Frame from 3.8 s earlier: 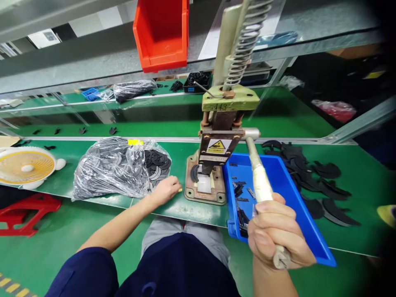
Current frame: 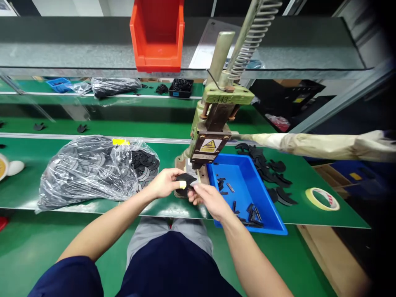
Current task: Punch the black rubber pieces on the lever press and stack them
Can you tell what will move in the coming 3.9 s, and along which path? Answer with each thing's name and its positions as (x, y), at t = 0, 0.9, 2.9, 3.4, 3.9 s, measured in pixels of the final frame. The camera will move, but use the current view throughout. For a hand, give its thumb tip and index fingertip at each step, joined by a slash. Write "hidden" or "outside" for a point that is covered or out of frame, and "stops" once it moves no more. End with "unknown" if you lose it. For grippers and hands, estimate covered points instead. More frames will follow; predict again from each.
left hand: (188, 186)/(189, 179) (187, 185)/(189, 179) (164, 167)/(164, 159) unknown
right hand: (195, 185)/(191, 189) (187, 193)/(184, 195) unknown

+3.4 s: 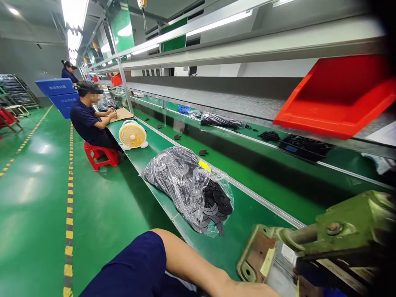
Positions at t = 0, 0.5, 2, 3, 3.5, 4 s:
small black plastic strip: hidden outside outside (327, 274) (301, 264) (305, 268)

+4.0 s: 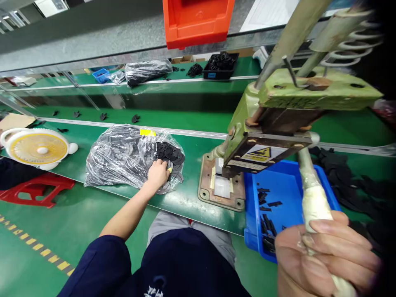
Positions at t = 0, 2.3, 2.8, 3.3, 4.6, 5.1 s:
tape-wrapped press lever: (315, 198) hidden hidden (321, 206) hidden hidden
curved black rubber piece: (170, 166) (215, 175) (214, 174) (212, 174) stops
left hand: (168, 169)/(166, 167) (217, 175)/(208, 170) (211, 173)/(211, 169) (211, 170)/(209, 166) (186, 185)/(192, 185) (192, 191)/(193, 180)

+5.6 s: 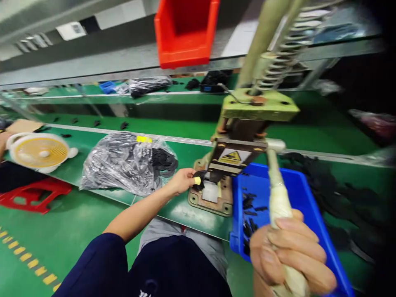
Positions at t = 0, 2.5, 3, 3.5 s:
curved black rubber piece: (200, 179) hidden hidden (185, 203)

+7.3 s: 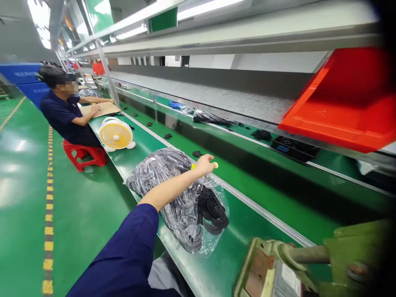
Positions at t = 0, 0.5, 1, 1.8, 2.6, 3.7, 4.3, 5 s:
small black plastic strip: hidden hidden outside outside outside (285, 288) (288, 294) (286, 293)
left hand: (215, 165)/(213, 159) (229, 228)/(232, 218) outside outside outside (276, 280)/(278, 285) (268, 282)/(284, 295) (234, 235)/(233, 229)

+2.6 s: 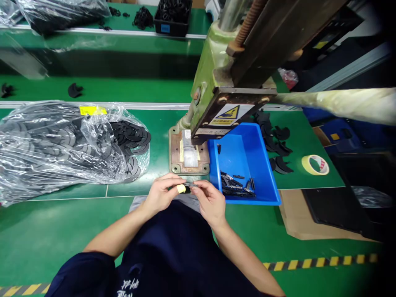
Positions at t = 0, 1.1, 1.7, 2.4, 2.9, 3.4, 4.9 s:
tape-wrapped press lever: (340, 101) (340, 101) (340, 101) (278, 159) (289, 161) (300, 158) (315, 156)
small black plastic strip: (189, 186) (187, 146) (190, 147) (189, 147) (189, 147) (189, 147) hidden
curved black rubber piece: hidden hidden hidden (143, 136) (143, 134) (168, 140) (184, 146)
left hand: (184, 187)/(187, 183) (179, 147)/(183, 148) (179, 151)/(188, 149) (154, 144)/(152, 141) (144, 141)/(147, 141) (172, 142)/(163, 139) (184, 148)/(179, 143)
right hand: (193, 188)/(192, 183) (241, 184)/(234, 180) unknown

